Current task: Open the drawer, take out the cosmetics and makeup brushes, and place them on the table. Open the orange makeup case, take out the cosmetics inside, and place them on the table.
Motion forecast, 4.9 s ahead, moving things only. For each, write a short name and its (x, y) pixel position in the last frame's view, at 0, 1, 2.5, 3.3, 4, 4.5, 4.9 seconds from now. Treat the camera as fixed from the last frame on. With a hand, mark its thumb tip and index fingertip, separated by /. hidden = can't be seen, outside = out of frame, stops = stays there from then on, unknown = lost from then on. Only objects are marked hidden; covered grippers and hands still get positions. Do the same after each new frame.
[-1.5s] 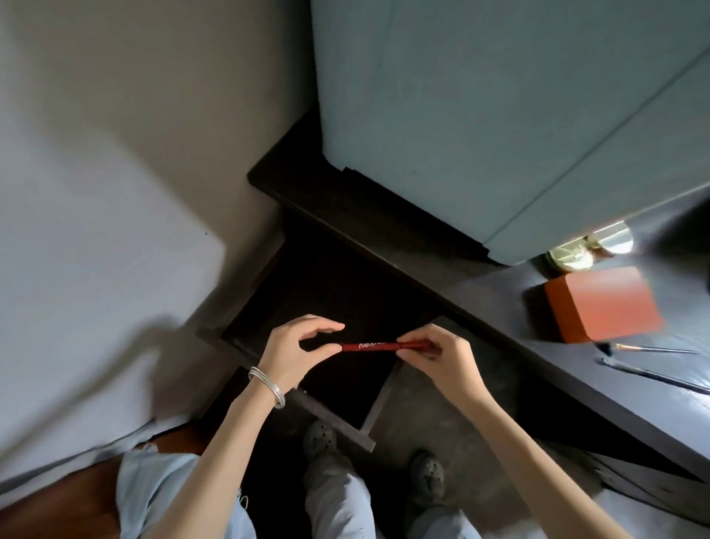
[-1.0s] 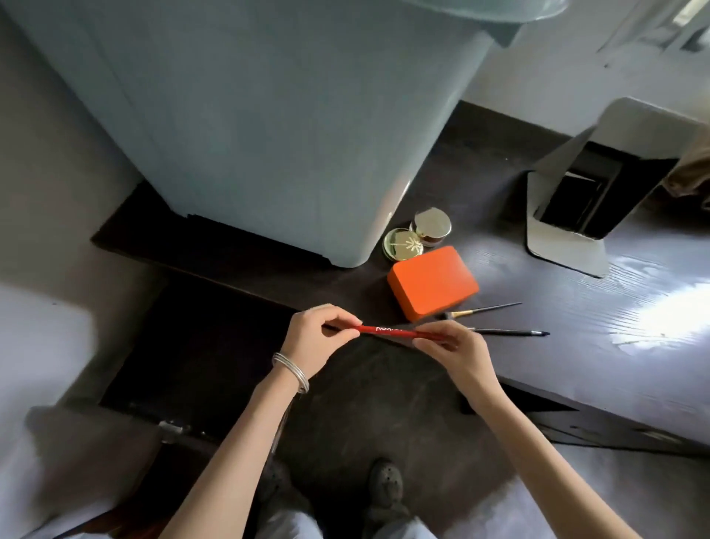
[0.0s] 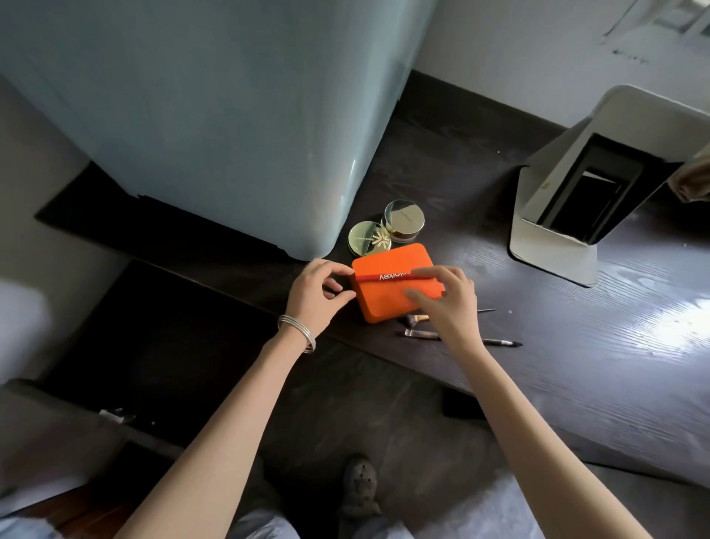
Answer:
red makeup pencil: (394, 276) (410, 275) stops
dark wooden drawer: (155, 356) (155, 356) (144, 361) (153, 352) (192, 306) (207, 300) (214, 302)
left hand: (353, 291)/(351, 271) (39, 391)/(30, 370) (75, 469)/(77, 440) (145, 447)/(150, 412) (209, 341)/(208, 313) (227, 327)/(234, 295) (221, 335)/(240, 296)
right hand: (406, 290)/(409, 272) (138, 381)/(136, 364) (115, 481)/(126, 458) (134, 441)/(147, 417) (197, 342)/(211, 319) (221, 326)/(236, 304) (243, 324)/(264, 293)

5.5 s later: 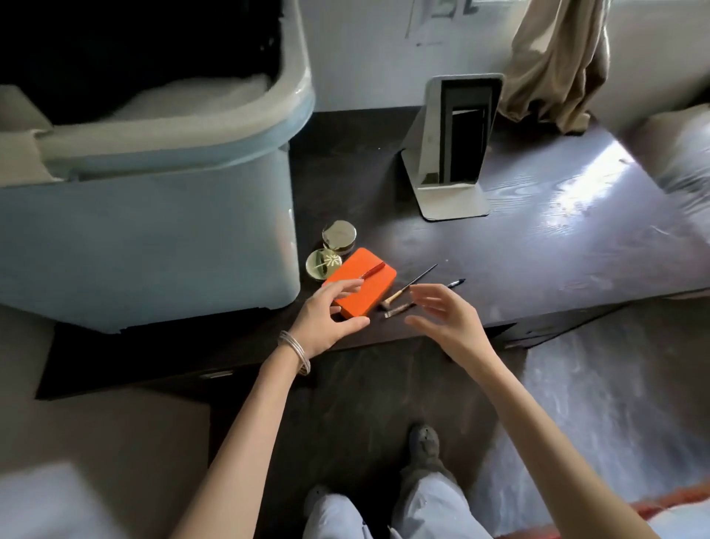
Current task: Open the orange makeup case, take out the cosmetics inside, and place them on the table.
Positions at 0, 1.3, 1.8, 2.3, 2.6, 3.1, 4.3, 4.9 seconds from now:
red makeup pencil: (367, 275) (367, 275) (368, 270) (403, 246) (404, 252) (429, 231) stops
orange makeup case base: (359, 288) (359, 288) (359, 288) (359, 288) (360, 285) (395, 230) (476, 247) (481, 245)
orange makeup case lid: (363, 279) (363, 279) (363, 279) (363, 279) (362, 276) (397, 221) (479, 241) (484, 238)
left hand: (367, 318)/(364, 279) (373, 264)/(363, 241) (372, 278)/(352, 253) (385, 270)/(363, 242) (391, 288)/(367, 245) (423, 238)/(408, 191) (491, 230)/(451, 210) (490, 263)/(501, 217)
right hand: (405, 320)/(408, 291) (396, 267)/(386, 247) (381, 264)/(374, 261) (423, 244)/(420, 243) (419, 248)/(415, 241) (435, 235)/(429, 222) (519, 243)/(504, 222) (515, 267)/(507, 242)

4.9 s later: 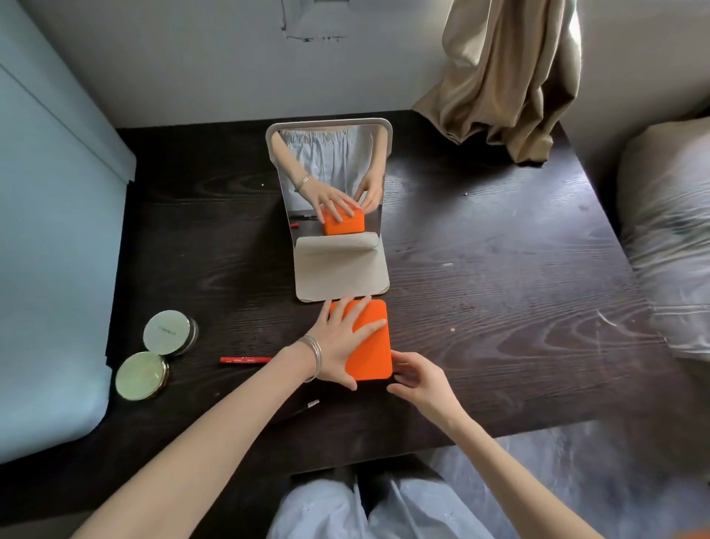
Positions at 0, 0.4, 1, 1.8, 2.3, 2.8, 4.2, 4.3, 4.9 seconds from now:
orange makeup case base: (362, 342) (359, 342) (356, 341) (354, 337) (351, 338) (336, 338) (311, 329) (312, 329) (320, 321)
orange makeup case lid: (362, 339) (360, 338) (357, 340) (355, 338) (353, 337) (276, 293) (264, 302) stops
pale blue lipstick: hidden hidden hidden hidden hidden (363, 347) (363, 347) (363, 347) (356, 333)
black cosmetic tube with pale end: hidden hidden hidden hidden hidden (337, 352) (337, 352) (337, 352) (331, 335)
left hand: (357, 383)/(384, 314) (360, 380)/(381, 305) (365, 375)/(360, 302) (349, 381)/(353, 302) (346, 382)/(350, 305) (263, 302)/(283, 291) (278, 310)/(281, 311) (311, 318)/(311, 322) (342, 341)/(324, 338)
right hand: (390, 390)/(386, 352) (379, 382)/(382, 351) (377, 381)/(380, 349) (373, 378)/(377, 352) (372, 381)/(378, 346) (372, 364)/(375, 331) (367, 337)/(364, 322) (370, 337)/(365, 326) (355, 345)/(363, 323)

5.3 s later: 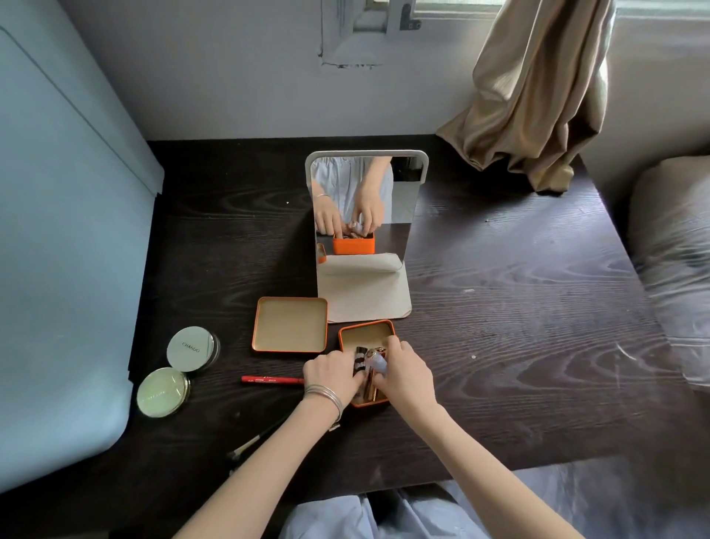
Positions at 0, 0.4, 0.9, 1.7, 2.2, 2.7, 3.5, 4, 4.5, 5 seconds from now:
red makeup pencil: (277, 380) (277, 380) (277, 380) (297, 372) (298, 369) (297, 367) (314, 344) (324, 331) stops
orange makeup case base: (368, 361) (368, 361) (368, 361) (368, 361) (368, 361) (368, 361) (368, 361) (368, 361) (368, 361) (407, 356)
orange makeup case lid: (290, 325) (290, 325) (290, 325) (290, 325) (290, 325) (290, 325) (372, 322) (392, 350) (394, 356) (396, 355)
pale blue lipstick: (378, 362) (426, 358) hidden hidden (429, 361) stops
black cosmetic tube with pale end: (359, 361) (365, 364) (335, 359) (343, 389) stops
gold lipstick: (371, 380) (371, 380) (371, 380) (369, 359) (433, 300) (430, 305) (425, 299) stops
left hand: (364, 364)/(349, 358) (374, 368)/(351, 363) (342, 365)/(326, 363) (296, 360)/(298, 349) (300, 344)/(300, 341) (297, 341)/(297, 337) (352, 310)/(346, 306) (362, 342)/(360, 334) stops
right hand: (377, 367)/(385, 351) (419, 358)/(428, 353) (390, 366)/(389, 360) (377, 367)/(377, 355) (430, 291)/(436, 306) (432, 298)/(442, 311) (402, 326)/(399, 309) (420, 342)/(419, 333) (419, 349)/(419, 343) (420, 346)/(420, 352)

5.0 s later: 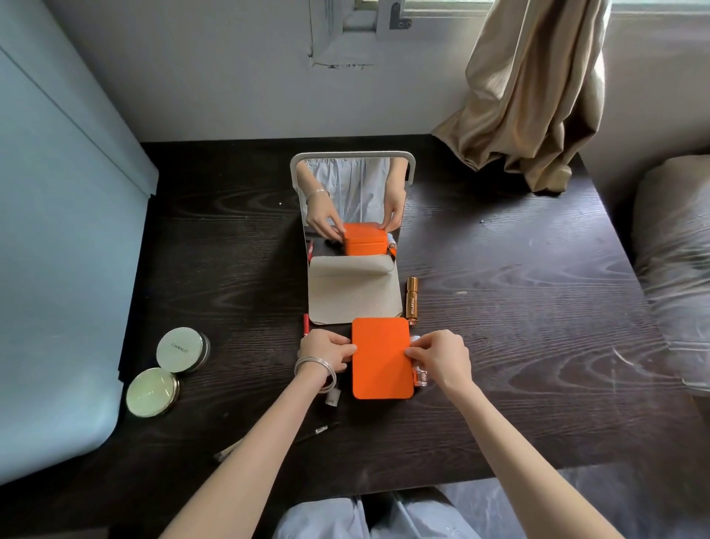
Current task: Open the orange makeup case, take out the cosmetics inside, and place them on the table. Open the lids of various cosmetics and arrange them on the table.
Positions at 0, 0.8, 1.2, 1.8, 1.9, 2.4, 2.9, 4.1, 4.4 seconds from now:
orange makeup case base: (383, 361) (382, 360) (384, 339) (443, 283) (451, 271) (442, 224) (437, 220) (424, 222) (423, 224)
orange makeup case lid: (383, 358) (382, 357) (384, 336) (443, 280) (450, 269) (440, 220) (437, 214) (424, 215) (424, 216)
left hand: (354, 348)/(351, 341) (354, 344)/(351, 338) (357, 328)/(354, 315) (413, 288)/(423, 266) (428, 277)/(439, 264) (431, 232)/(412, 225) (440, 257)/(438, 226) (391, 300)/(385, 276) (388, 300)/(387, 276)
right hand: (408, 349)/(408, 355) (408, 348)/(406, 348) (413, 334)/(408, 333) (470, 282)/(457, 281) (480, 271)/(465, 272) (475, 223)/(454, 229) (469, 228)/(457, 227) (439, 241)/(442, 218) (439, 240)/(442, 217)

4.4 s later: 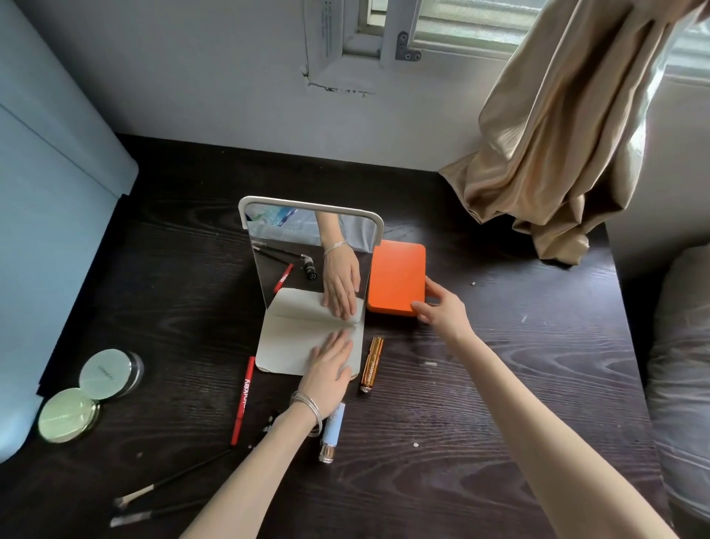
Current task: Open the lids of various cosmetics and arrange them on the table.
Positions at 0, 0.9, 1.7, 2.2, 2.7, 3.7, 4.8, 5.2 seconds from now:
gold lipstick: (372, 365) (360, 361) (277, 420) (268, 406) (267, 400) (282, 388) (311, 362) (313, 378)
gold lipstick cap: hidden hidden hidden (345, 399) (307, 399) (366, 378) (411, 324) (411, 324)
left hand: (344, 359)/(351, 329) (276, 412)/(294, 384) (295, 421)/(295, 403) (268, 413)/(269, 397) (276, 409)/(276, 392) (291, 393)/(291, 378) (320, 366)/(319, 353) (323, 388)/(321, 369)
right hand: (414, 302)/(425, 274) (359, 374)/(370, 367) (295, 405)/(308, 415) (328, 402)/(342, 399) (303, 408)/(304, 393) (351, 373)/(355, 370) (379, 355)/(395, 350) (311, 407)/(321, 387)

